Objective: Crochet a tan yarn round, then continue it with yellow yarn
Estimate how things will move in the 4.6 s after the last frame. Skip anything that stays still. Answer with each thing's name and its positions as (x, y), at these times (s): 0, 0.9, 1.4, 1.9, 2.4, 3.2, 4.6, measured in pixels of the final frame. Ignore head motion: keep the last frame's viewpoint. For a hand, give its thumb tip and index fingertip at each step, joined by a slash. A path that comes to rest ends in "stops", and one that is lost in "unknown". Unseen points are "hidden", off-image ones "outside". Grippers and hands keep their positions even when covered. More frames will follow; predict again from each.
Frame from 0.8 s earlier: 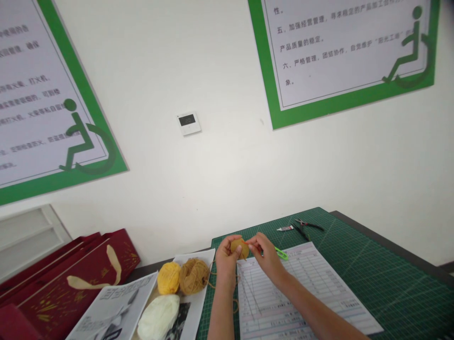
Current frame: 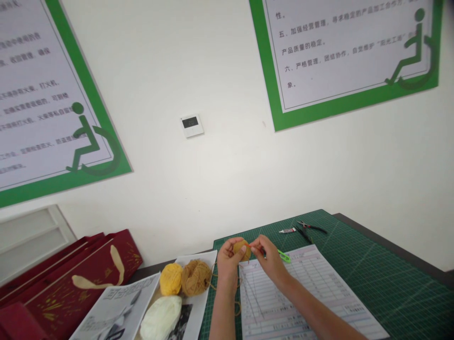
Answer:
orange plastic yarn needle: (249, 246) (250, 245) (251, 245) (251, 245) (250, 248) (238, 243) (246, 257)

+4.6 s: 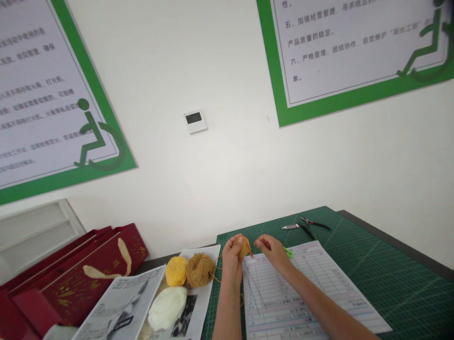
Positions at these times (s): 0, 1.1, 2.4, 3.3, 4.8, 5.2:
tan crocheted round: (244, 246) (258, 258) (257, 252) (253, 247) stops
orange plastic yarn needle: (250, 251) (267, 268) (261, 264) (259, 261) hidden (254, 253)
left hand: (243, 239)/(241, 237) (264, 256)/(261, 249) (262, 251)/(259, 244) (258, 246)/(257, 243) (257, 256)/(262, 254) (254, 247)/(254, 250)
right hand: (257, 242)/(256, 247) (260, 239)/(264, 247) (260, 241)/(265, 246) (274, 225)/(278, 232) (255, 243)/(263, 249) (258, 237)/(260, 244)

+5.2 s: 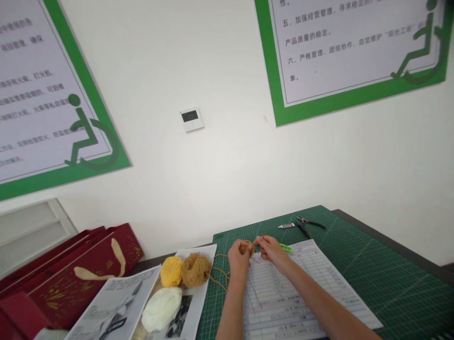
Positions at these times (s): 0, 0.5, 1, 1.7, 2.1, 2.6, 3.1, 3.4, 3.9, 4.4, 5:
tan crocheted round: (249, 249) (246, 249) (252, 257) (255, 266) (254, 262) (252, 261) (252, 259) (254, 261) (257, 264) stops
orange plastic yarn needle: (250, 253) (252, 245) (253, 250) (250, 251) (247, 252) (246, 255) (247, 251) (245, 244) stops
left hand: (250, 247)/(250, 250) (247, 248)/(248, 250) (255, 261)/(257, 263) (248, 255)/(256, 256) (239, 255)/(243, 255) (244, 254)/(246, 253) (253, 250)/(254, 257) (250, 248)/(248, 253) (249, 252)/(247, 253) (248, 251)/(246, 252) (251, 247)/(249, 248)
right hand: (254, 237)/(257, 245) (252, 243)/(261, 247) (253, 239)/(255, 247) (253, 265)/(260, 264) (249, 251)/(254, 254) (249, 248)/(254, 251) (250, 246)/(252, 247) (249, 248)/(253, 250) (253, 251)/(255, 252) (254, 247)/(255, 249) (249, 247)/(253, 252)

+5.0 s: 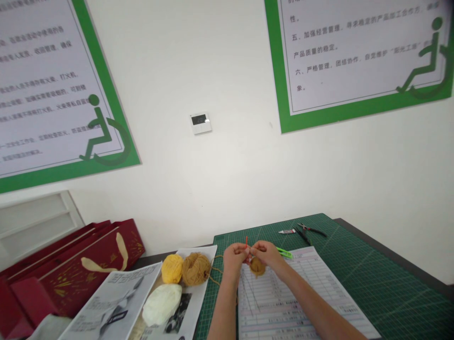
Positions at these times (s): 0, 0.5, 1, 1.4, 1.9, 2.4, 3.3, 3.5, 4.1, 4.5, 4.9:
orange plastic yarn needle: (248, 245) (246, 245) (245, 245) (244, 245) (248, 248) (249, 249) (255, 254) (253, 254) (251, 253) (247, 243) (247, 244)
left hand: (251, 248)/(250, 250) (249, 252)/(247, 253) (249, 252)/(247, 253) (249, 253)/(248, 253) (253, 255)/(252, 257) (254, 256)/(253, 258) (253, 259)/(255, 258) (252, 259)/(255, 259) (252, 259)/(256, 261) (249, 250)/(250, 245) (249, 251)/(251, 250)

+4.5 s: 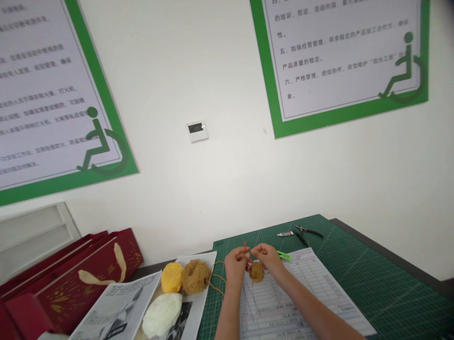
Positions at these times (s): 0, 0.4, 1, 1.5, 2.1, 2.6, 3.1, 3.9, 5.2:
left hand: (249, 255)/(250, 250) (249, 256)/(250, 255) (244, 253)/(247, 253) (247, 256)/(249, 255) (244, 256)/(246, 257) (245, 257)/(247, 257) (248, 258)/(250, 260) (252, 260)/(253, 261) (252, 261)/(254, 265)

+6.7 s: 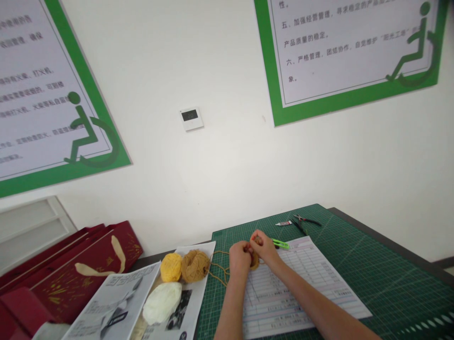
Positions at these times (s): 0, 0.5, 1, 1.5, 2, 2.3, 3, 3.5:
left hand: (248, 252)/(252, 254) (247, 252)/(252, 257) (246, 251)/(251, 256) (245, 253)/(250, 254) (248, 252)/(250, 252) (248, 252)/(249, 252) (250, 261)/(249, 251) (243, 249)/(245, 248)
right hand: (252, 243)/(253, 243) (248, 241)/(250, 243) (249, 242)/(252, 243) (251, 237)/(254, 240) (261, 236)/(260, 232) (254, 246)/(252, 250) (257, 248)/(257, 249) (254, 253)/(254, 251)

